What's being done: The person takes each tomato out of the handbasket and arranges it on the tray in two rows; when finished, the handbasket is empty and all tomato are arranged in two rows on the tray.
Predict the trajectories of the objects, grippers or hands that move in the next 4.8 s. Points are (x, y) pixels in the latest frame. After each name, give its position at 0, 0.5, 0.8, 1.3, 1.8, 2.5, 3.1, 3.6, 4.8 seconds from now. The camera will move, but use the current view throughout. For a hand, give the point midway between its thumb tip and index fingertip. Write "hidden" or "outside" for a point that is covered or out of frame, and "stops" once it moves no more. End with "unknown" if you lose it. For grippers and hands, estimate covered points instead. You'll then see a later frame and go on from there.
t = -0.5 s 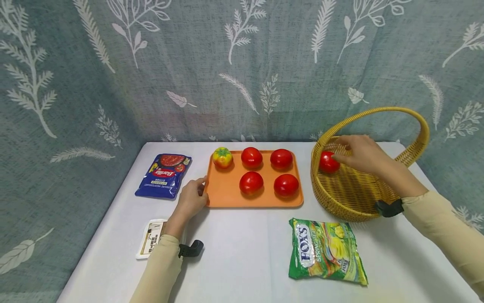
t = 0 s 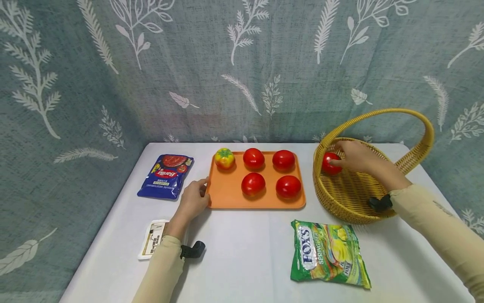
red tomato: (331, 163) (330, 163) (330, 163) (333, 158) (340, 163) (347, 170) (349, 176) (336, 182) (291, 187)
right hand: (324, 156) (319, 160) (319, 162) (324, 158) (331, 162) (340, 170) (342, 175) (328, 181) (283, 187)

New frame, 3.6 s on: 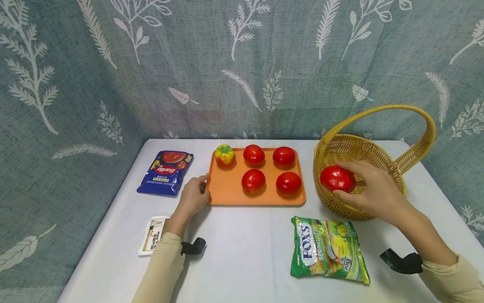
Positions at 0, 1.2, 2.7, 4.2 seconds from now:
red tomato: (337, 179) (292, 184) (246, 180) (221, 178)
right hand: (329, 179) (284, 184) (237, 180) (214, 177)

